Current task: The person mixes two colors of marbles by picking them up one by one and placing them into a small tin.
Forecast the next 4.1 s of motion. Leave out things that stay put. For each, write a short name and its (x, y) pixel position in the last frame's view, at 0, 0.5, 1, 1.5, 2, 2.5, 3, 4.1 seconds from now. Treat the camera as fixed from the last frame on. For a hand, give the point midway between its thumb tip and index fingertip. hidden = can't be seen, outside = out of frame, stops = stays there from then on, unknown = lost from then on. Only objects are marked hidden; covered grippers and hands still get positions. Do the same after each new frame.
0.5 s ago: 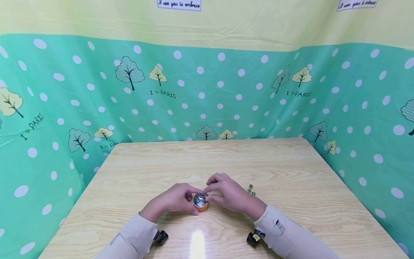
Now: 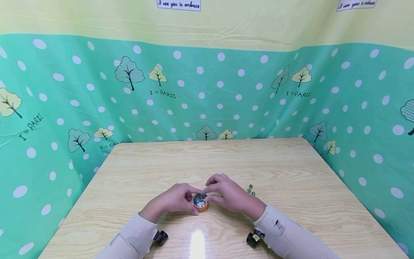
right hand: (201, 199) (203, 198) (206, 197) (212, 193) (221, 183) (233, 176) (244, 179) (249, 188)

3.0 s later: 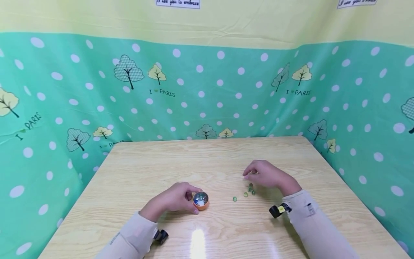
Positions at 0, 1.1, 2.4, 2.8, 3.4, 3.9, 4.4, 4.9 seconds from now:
amber glass marble: (251, 185) (251, 185) (250, 185) (249, 183) (248, 179) (246, 177) (242, 176) (234, 173)
right hand: (244, 178) (250, 187) (248, 187) (246, 185) (245, 181) (242, 180) (238, 179) (230, 176)

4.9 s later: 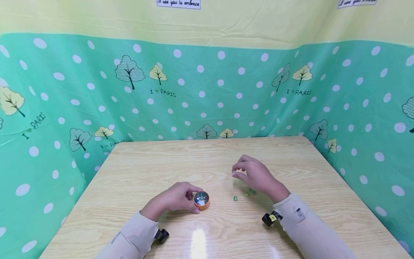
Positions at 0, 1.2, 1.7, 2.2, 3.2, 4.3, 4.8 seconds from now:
amber glass marble: (234, 173) (223, 178) (221, 180) (216, 186) (210, 194) (207, 195) (207, 196)
right hand: (230, 175) (219, 180) (217, 183) (212, 189) (206, 197) (203, 199) (203, 199)

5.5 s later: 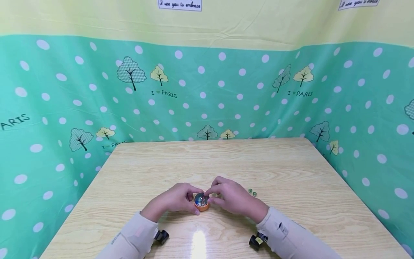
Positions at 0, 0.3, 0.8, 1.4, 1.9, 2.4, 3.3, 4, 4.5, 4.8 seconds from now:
yellow glass marble: hidden hidden hidden hidden hidden (246, 195) (246, 195) (246, 194) (244, 191) (241, 189)
right hand: (204, 200) (210, 197) (217, 196) (226, 193) (233, 190) (241, 192) (246, 200) (244, 198) (242, 192) (239, 190)

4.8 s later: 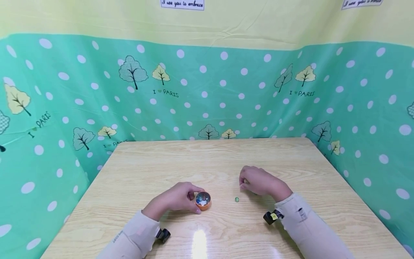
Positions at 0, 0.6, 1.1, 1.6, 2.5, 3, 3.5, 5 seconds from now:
yellow glass marble: (243, 189) (239, 185) (236, 182) (233, 180) (227, 181) (225, 183) (221, 187) (211, 197)
right hand: (240, 189) (237, 188) (233, 185) (230, 184) (224, 187) (221, 188) (218, 191) (207, 200)

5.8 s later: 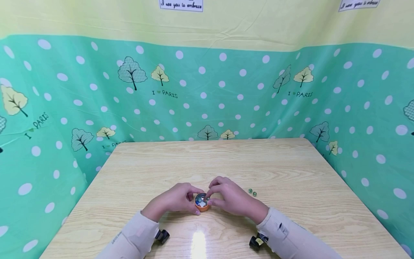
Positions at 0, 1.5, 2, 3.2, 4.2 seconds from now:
right hand: (205, 203) (211, 201) (217, 201) (233, 206) (235, 205)

